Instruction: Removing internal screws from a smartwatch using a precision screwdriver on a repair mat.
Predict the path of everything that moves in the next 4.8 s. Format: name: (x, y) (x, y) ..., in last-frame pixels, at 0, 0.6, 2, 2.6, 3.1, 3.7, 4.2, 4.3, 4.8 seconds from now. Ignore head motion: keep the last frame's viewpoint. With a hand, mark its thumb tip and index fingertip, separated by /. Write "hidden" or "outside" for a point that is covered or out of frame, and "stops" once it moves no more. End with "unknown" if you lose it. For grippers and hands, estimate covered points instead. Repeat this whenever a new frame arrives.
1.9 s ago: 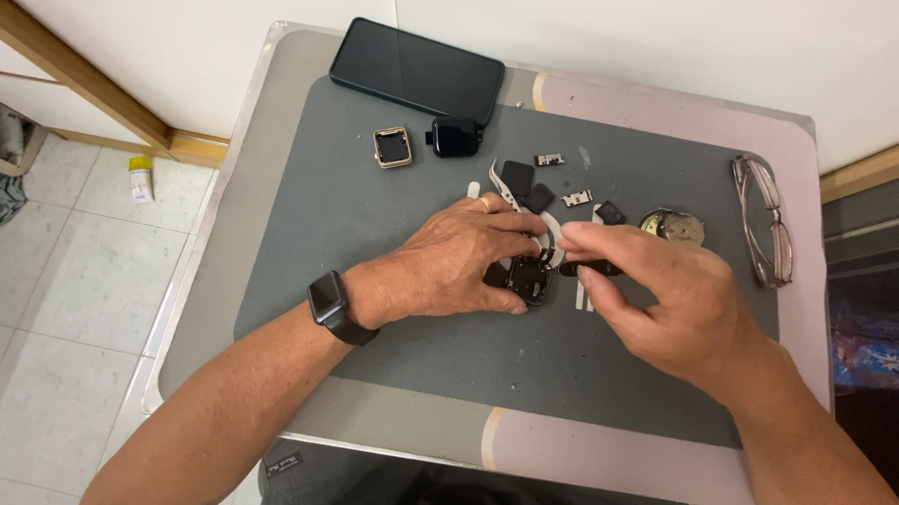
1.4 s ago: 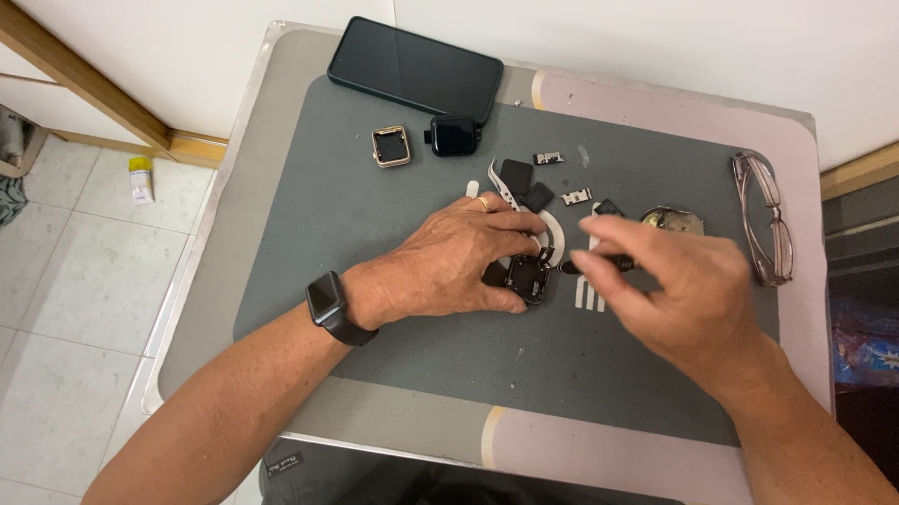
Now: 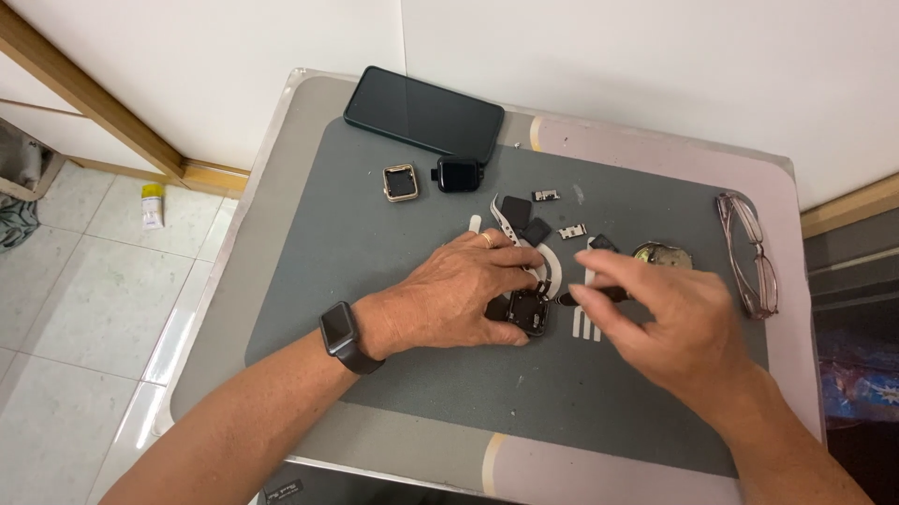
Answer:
black precision screwdriver: (612, 295) (612, 298) (628, 299) (631, 300) (624, 295) (632, 293) (636, 297) (631, 291) (633, 299)
opened black smartwatch body: (527, 313) (523, 324) (531, 323) (537, 327) stops
left hand: (524, 343)/(537, 287) (517, 356)/(534, 303) (529, 357)/(546, 302) (535, 355)/(546, 306) (536, 357)/(548, 306) stops
right hand: (581, 289)/(586, 259) (588, 302)/(576, 266) (610, 288)/(624, 256) (610, 289)/(623, 257) (610, 307)/(612, 243) (614, 296)/(622, 244) (611, 291)/(625, 255) (612, 293)/(619, 238) (608, 295)/(619, 255)

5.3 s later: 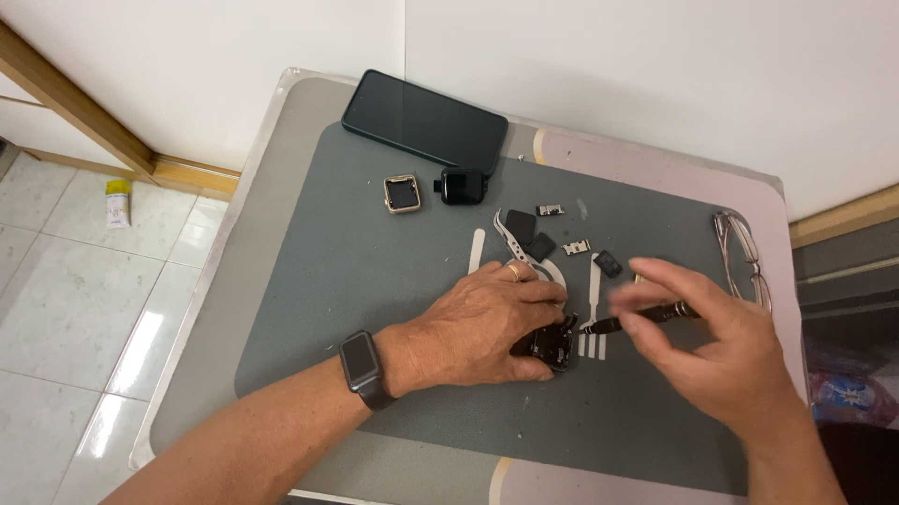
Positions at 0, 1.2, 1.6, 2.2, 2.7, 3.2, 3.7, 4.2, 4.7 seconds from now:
right hand: (628, 315)/(634, 261) (609, 314)/(629, 291) (609, 307)/(628, 279) (615, 311)/(630, 285) (617, 333)/(623, 276) (619, 312)/(633, 279) (620, 333)/(621, 280) (623, 305)/(634, 277) (614, 322)/(624, 283)

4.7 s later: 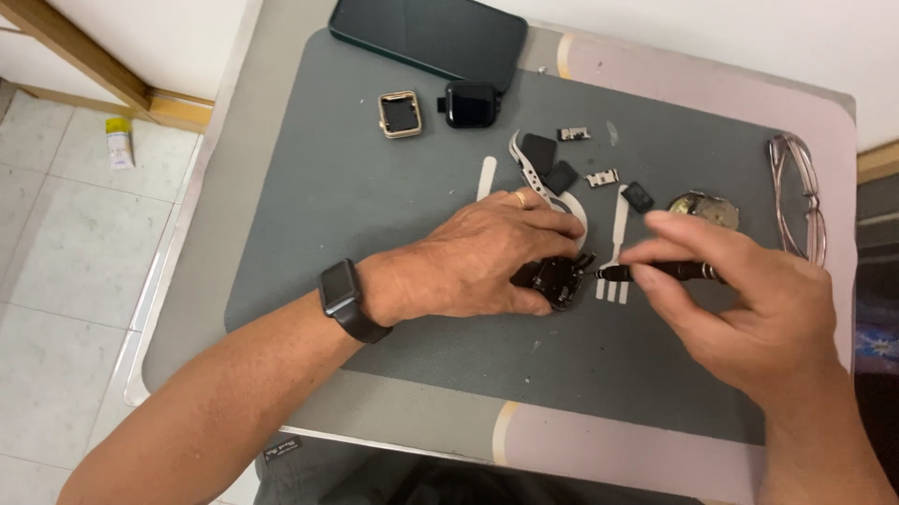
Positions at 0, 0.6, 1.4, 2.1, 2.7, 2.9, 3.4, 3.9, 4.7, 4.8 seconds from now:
right hand: (641, 260)/(658, 214) (639, 269)/(645, 216) (637, 261)/(647, 241) (649, 249)/(663, 213) (646, 263)/(657, 211) (645, 265)/(660, 200) (636, 262)/(660, 219) (641, 269)/(655, 216) (646, 249)/(668, 220) (651, 254)/(666, 202)

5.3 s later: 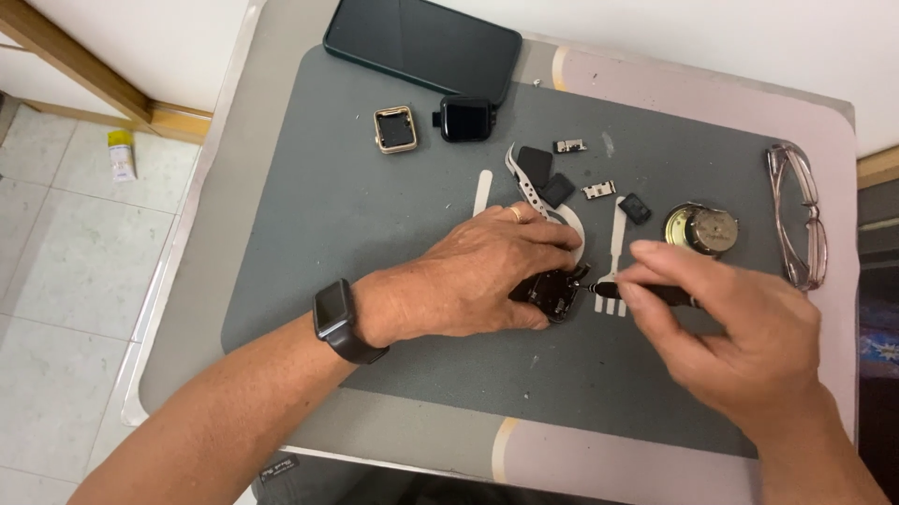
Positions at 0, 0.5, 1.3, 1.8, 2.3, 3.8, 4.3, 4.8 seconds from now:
black precision screwdriver: (660, 295) (658, 285) (648, 294) (664, 286) (657, 297) (643, 301) stops
opened black smartwatch body: (552, 295) (551, 292) (552, 292) (551, 293) (545, 295) (546, 276) (542, 282) (543, 288)
curved silver tweezers: (530, 192) (530, 192) (530, 192) (530, 192) (530, 192) (534, 201) (543, 206) (540, 208)
left hand: (546, 324)/(575, 271) (544, 326)/(576, 267) (544, 326)/(576, 267) (544, 325)/(575, 270) (532, 329)/(569, 271) (538, 305)/(561, 247) (533, 313)/(558, 255) (533, 316)/(561, 266)
right hand: (630, 275)/(646, 249) (635, 279)/(653, 223) (634, 302)/(638, 246) (642, 267)/(656, 228) (630, 278)/(633, 254) (615, 281)/(631, 261) (620, 300)/(616, 266) (623, 281)/(639, 254)

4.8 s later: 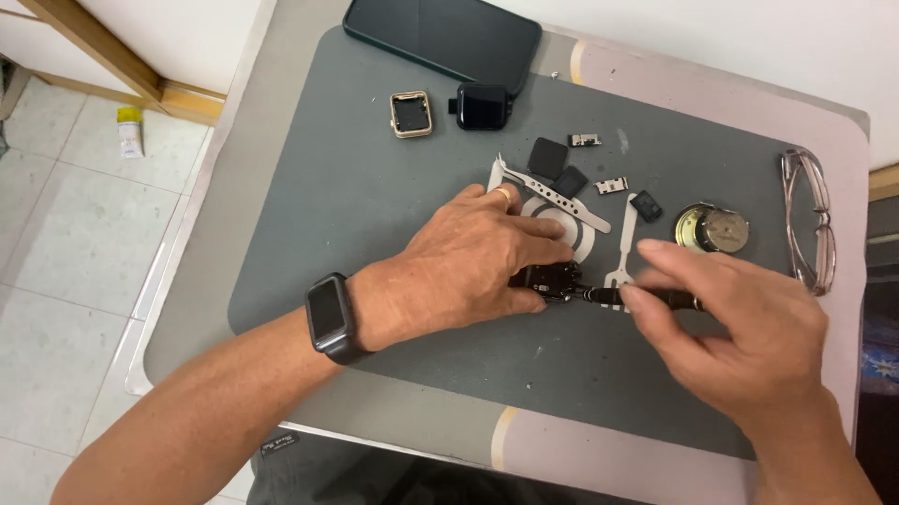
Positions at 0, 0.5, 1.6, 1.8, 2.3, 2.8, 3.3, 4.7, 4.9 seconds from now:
black precision screwdriver: (655, 297) (627, 314) (652, 302) (637, 311) (657, 304) (646, 304) (650, 305) (655, 298) (640, 302)
left hand: (540, 306)/(570, 258) (543, 303)/(552, 271) (537, 300)/(559, 263) (540, 304)/(566, 252) (534, 307)/(564, 252) (535, 307)/(566, 248) stops
right hand: (634, 274)/(652, 246) (621, 308)/(608, 282) (631, 278)/(627, 266) (621, 300)/(613, 280) (631, 284)/(643, 269) (639, 297)/(632, 264) (621, 282)/(637, 269) (625, 277)/(639, 260) (625, 300)/(629, 258)

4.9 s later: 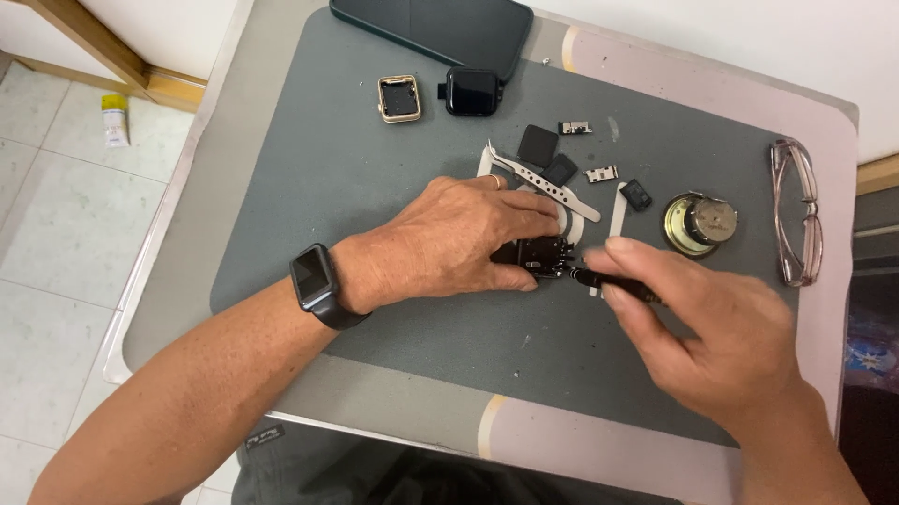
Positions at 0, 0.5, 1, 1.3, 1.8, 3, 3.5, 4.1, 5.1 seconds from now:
black precision screwdriver: (629, 286) (648, 288) (647, 277) (647, 279) (640, 283) (643, 280) (647, 283) (638, 282) (627, 290)
right hand: (614, 285)/(619, 242) (627, 268)/(643, 258) (628, 272)/(627, 238) (632, 266)/(630, 254) (620, 290)/(634, 228) (627, 288)/(622, 246) (623, 278)/(625, 254) (623, 288)/(624, 241) (618, 289)/(613, 261)

